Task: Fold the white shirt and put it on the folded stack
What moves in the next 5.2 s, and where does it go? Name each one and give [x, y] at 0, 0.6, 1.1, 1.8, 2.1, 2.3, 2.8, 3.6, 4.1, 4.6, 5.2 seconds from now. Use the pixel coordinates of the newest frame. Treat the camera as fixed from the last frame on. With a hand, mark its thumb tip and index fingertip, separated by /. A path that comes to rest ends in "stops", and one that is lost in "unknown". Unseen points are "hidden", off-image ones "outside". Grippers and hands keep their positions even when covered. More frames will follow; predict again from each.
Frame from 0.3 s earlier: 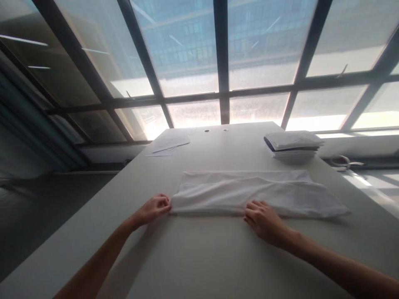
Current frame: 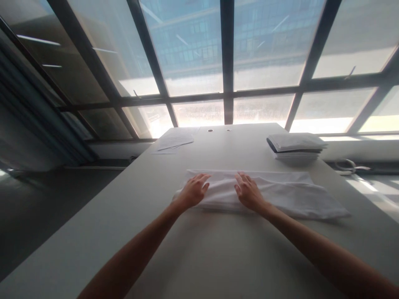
white shirt: [254, 193] [256, 193] [256, 194] [247, 193] [242, 193] [240, 192] [240, 192] [234, 190] [229, 190] stops
left hand: [205, 184]/[209, 177] [193, 179]/[192, 178] [210, 195]/[209, 183] [222, 187]/[221, 176] [265, 186]/[264, 176] [265, 188]/[262, 177] [267, 190]/[264, 179] [262, 171]/[264, 166] [258, 178]/[255, 171] unknown
right hand: [236, 186]/[234, 177] [233, 192]/[232, 179] [243, 191]/[244, 179] [285, 182]/[283, 173] [267, 186]/[264, 176] [303, 182]/[300, 174] [306, 181]/[311, 185] [272, 173]/[273, 171] [273, 180]/[267, 173] [287, 207]/[273, 187] [264, 178]/[259, 171]

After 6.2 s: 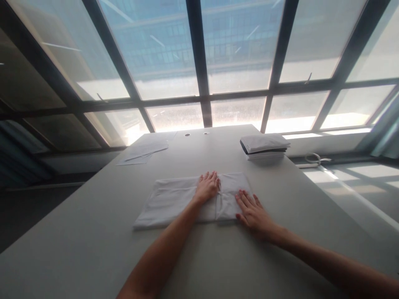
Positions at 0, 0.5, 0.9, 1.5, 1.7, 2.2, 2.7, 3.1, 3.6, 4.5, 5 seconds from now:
white shirt: [199, 199] [206, 199] [205, 200] [217, 199] [217, 199] [219, 197] [217, 198] [218, 198] [219, 196] [219, 197] [202, 198]
left hand: [218, 180]/[219, 174] [158, 203]/[153, 196] [157, 204]/[152, 204] [203, 202]/[206, 189] [207, 205]/[209, 191] [209, 208]/[213, 204] [178, 223]/[186, 201] [175, 220]/[186, 212] [199, 186]/[200, 177] [216, 191]/[215, 179] unknown
right hand: [235, 211]/[234, 196] [215, 199]/[214, 188] [218, 199]/[215, 189] [218, 199]/[215, 188] [217, 200]/[214, 188] [212, 205]/[205, 194] [210, 211]/[203, 201] [210, 211]/[202, 201] [209, 212]/[202, 201] [242, 186]/[242, 185] [205, 175]/[208, 168]

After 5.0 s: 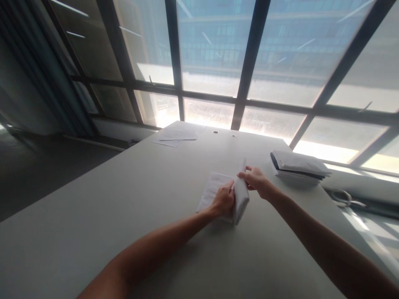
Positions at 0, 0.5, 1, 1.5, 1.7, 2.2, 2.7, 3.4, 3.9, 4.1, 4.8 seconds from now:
white shirt: [228, 196] [219, 197] [219, 204] [215, 199] [217, 197] [228, 196] [230, 196] [232, 196] [274, 180] [301, 158] [306, 156]
right hand: [237, 176]/[239, 170] [224, 176]/[223, 171] [220, 183]/[216, 175] [212, 191]/[214, 178] [205, 217]/[206, 196] [257, 206]/[242, 198] [236, 189]/[239, 180] [254, 204]/[253, 203] [298, 189]/[294, 182] [322, 161]/[322, 158] [330, 156]/[328, 151]

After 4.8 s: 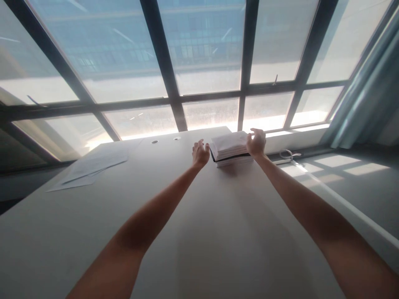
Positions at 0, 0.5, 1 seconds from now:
left hand: [207, 145]/[204, 141] [169, 202]/[171, 192] [167, 222]/[171, 207]
right hand: [250, 135]/[249, 131] [187, 193]/[187, 183] [180, 211]/[181, 198]

